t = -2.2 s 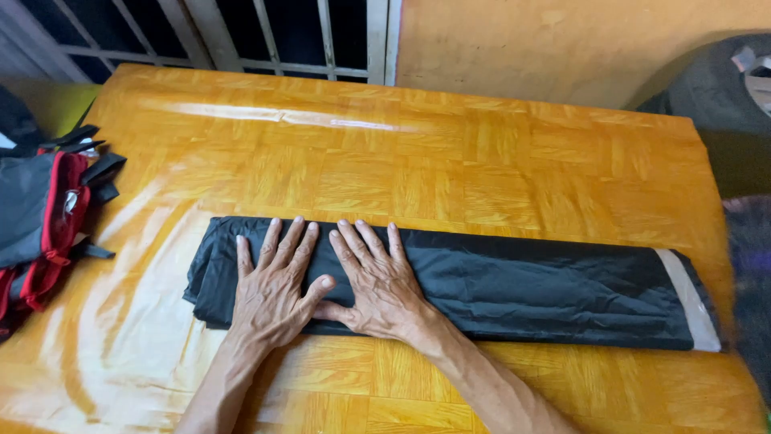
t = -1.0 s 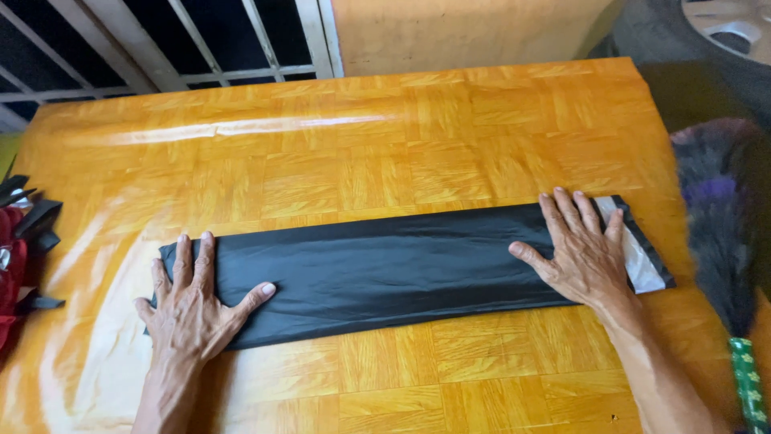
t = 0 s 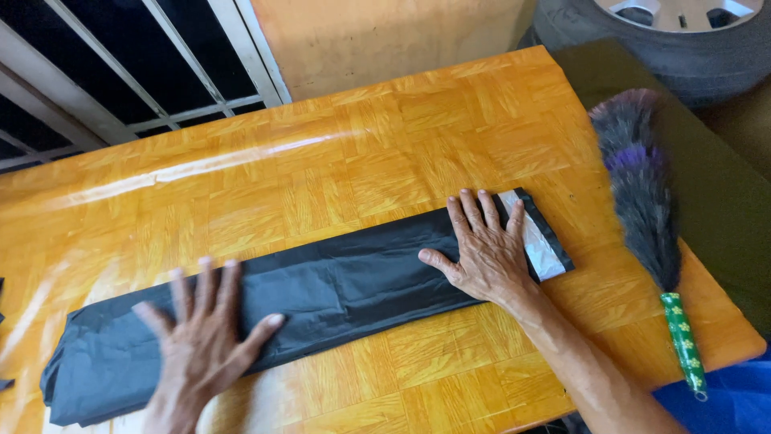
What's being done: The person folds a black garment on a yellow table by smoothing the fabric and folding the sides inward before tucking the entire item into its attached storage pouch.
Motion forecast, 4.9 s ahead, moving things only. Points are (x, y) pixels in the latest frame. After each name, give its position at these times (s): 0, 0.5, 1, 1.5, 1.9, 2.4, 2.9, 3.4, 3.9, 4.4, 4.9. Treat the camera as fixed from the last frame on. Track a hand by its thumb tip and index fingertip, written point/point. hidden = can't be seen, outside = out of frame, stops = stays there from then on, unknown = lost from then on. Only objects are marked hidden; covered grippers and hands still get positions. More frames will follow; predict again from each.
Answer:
black garment with reflective stripe: (325, 295) (325, 295) (300, 290) (250, 311) (250, 311) (219, 320) (228, 318) (227, 319) (220, 325) (227, 324) (236, 325)
left hand: (278, 316)/(233, 258) (460, 272)/(452, 220) (456, 271)/(454, 218) (456, 277)/(454, 221) (458, 288)/(452, 226) (417, 221)/(398, 190) (399, 226)/(393, 212) (400, 227)/(406, 217) (357, 188)/(361, 175) (349, 257)/(356, 212) (384, 280)/(377, 238)
right hand: (423, 255)/(452, 198) (454, 231)/(461, 196) (495, 251)/(536, 262) (511, 227)/(519, 229) (478, 255)/(494, 237) (467, 299)/(412, 254) (473, 300)/(434, 248) (431, 237)/(438, 200) (400, 250)/(407, 211) (393, 258)/(400, 216) (414, 240)/(416, 206)

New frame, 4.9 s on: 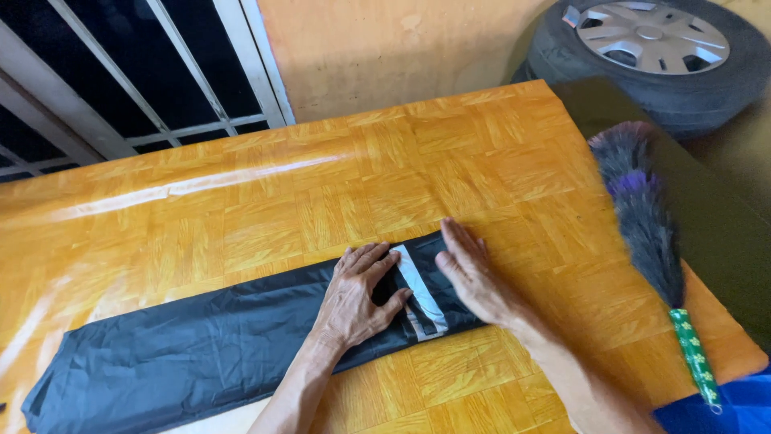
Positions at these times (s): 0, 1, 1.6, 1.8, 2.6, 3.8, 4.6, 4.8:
black garment with reflective stripe: (265, 338) (269, 330) (272, 326) (267, 327) (280, 320) (269, 316) (265, 336) (254, 341)
left hand: (409, 294)/(400, 252) (418, 301)/(403, 252) (416, 299)/(402, 254) (416, 299)/(401, 253) (424, 299)/(421, 261) (416, 294)/(413, 263) (417, 304)/(413, 267) (415, 302)/(403, 262)
right hand: (439, 254)/(437, 222) (428, 275)/(441, 232) (435, 216)/(425, 218) (425, 220)/(420, 217) (416, 217)/(426, 227) (408, 277)/(432, 234) (459, 287)/(487, 270) (417, 289)/(436, 266)

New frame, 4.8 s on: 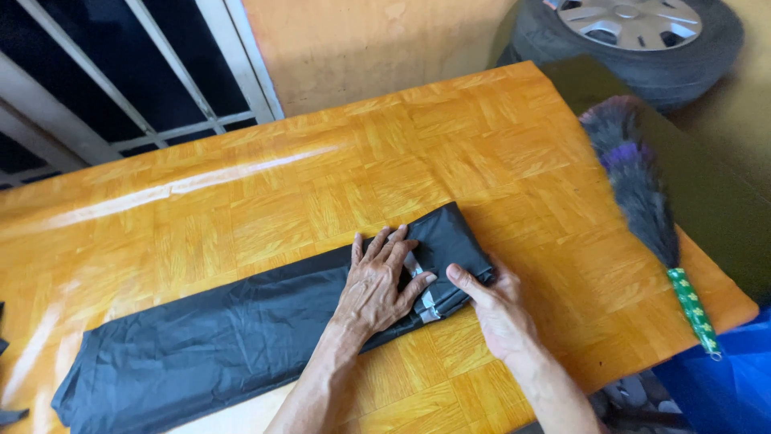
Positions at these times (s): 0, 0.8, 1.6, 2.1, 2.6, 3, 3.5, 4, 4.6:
black garment with reflective stripe: (283, 323) (277, 326) (263, 341) (314, 342) (281, 327) (288, 337) (303, 326) stops
left hand: (433, 277)/(417, 241) (390, 272)/(386, 258) (324, 268)/(292, 278) (366, 278)/(352, 246) (364, 276)/(334, 230) (377, 319)/(358, 270) (377, 316)/(362, 269) (378, 316)/(359, 270) (412, 283)/(386, 237)
right hand: (435, 264)/(449, 242) (422, 290)/(436, 290) (406, 321)/(336, 295) (400, 324)/(390, 254) (370, 286)/(380, 237) (369, 290)/(379, 237) (414, 238)/(409, 200) (382, 295)/(382, 239) (399, 246)/(385, 218)

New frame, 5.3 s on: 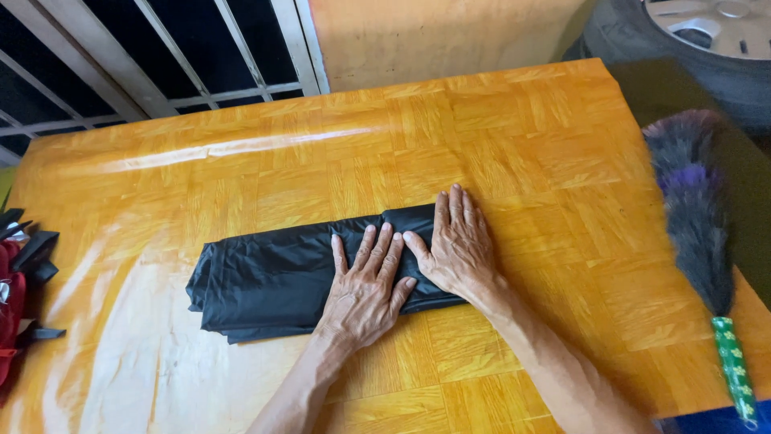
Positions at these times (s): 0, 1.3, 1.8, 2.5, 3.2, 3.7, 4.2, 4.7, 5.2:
black garment with reflective stripe: (337, 271) (346, 266) (347, 249) (355, 262) (364, 280) (383, 293) (373, 282) stops
left hand: (414, 281)/(401, 236) (290, 304)/(241, 316) (301, 225)/(268, 251) (301, 238)/(279, 241) (306, 241)/(288, 238) (313, 249)/(317, 241) (307, 251)/(298, 243) (305, 246)/(285, 235) (300, 255)/(294, 238)
right hand: (408, 236)/(442, 195) (393, 253)/(393, 214) (398, 242)/(403, 206) (381, 252)/(379, 218) (340, 234)/(328, 219) (346, 233)/(347, 226) (347, 230)/(332, 211) (351, 231)/(328, 206) (350, 233)/(330, 215)

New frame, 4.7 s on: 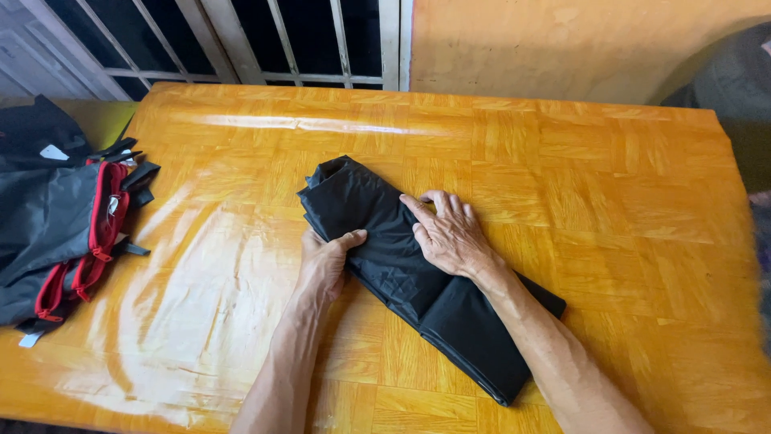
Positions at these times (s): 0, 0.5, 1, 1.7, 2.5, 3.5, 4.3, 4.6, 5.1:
black garment with reflective stripe: (422, 283) (423, 286) (443, 296) (469, 309) (472, 307) (479, 307) (466, 305) (448, 305) (433, 303)
left hand: (374, 230)/(356, 215) (364, 237)/(362, 221) (353, 273)/(399, 236) (390, 361)/(414, 321) (471, 327)/(480, 272) (473, 317)/(481, 270) (456, 312)/(460, 263) (438, 315)/(434, 297) (418, 322)/(428, 292)
right hand: (418, 227)/(400, 198) (416, 228)/(399, 207) (419, 226)/(420, 227) (470, 312)/(485, 263) (469, 315)/(480, 265) (536, 307)/(582, 270) (541, 242)/(484, 242) (486, 228)/(446, 231) (443, 232)/(428, 234)

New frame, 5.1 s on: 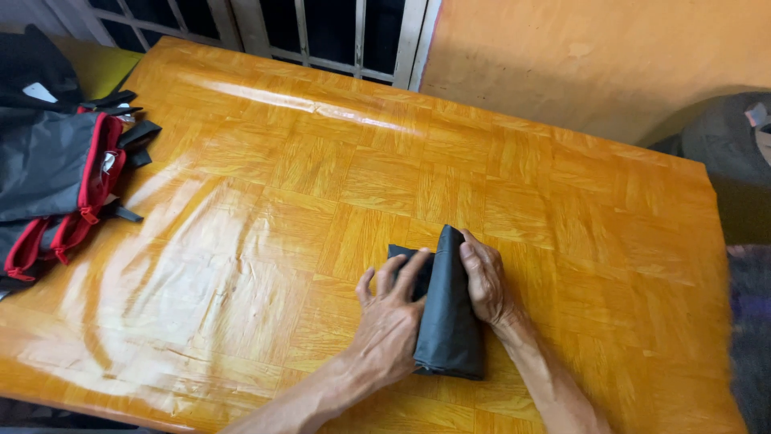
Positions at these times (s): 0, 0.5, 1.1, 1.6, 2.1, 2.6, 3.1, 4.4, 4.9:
black garment with reflective stripe: (443, 311) (433, 311) (434, 317) (504, 276) (515, 277) (492, 271) (488, 270) (430, 243) (430, 243)
left hand: (429, 328)/(441, 299) (409, 364)/(420, 317) (443, 306)/(405, 278) (493, 289)/(505, 245) (496, 302)/(487, 251) (473, 286)/(447, 241) (483, 293)/(458, 249) (425, 211)/(425, 179) (421, 201)/(418, 175)
right hand: (465, 243)/(445, 242) (444, 246)/(451, 262) (428, 255)/(437, 247) (480, 303)/(511, 242) (490, 298)/(534, 257) (534, 275)/(565, 253) (473, 305)/(527, 250) (430, 239)/(451, 208) (423, 245)/(448, 209)

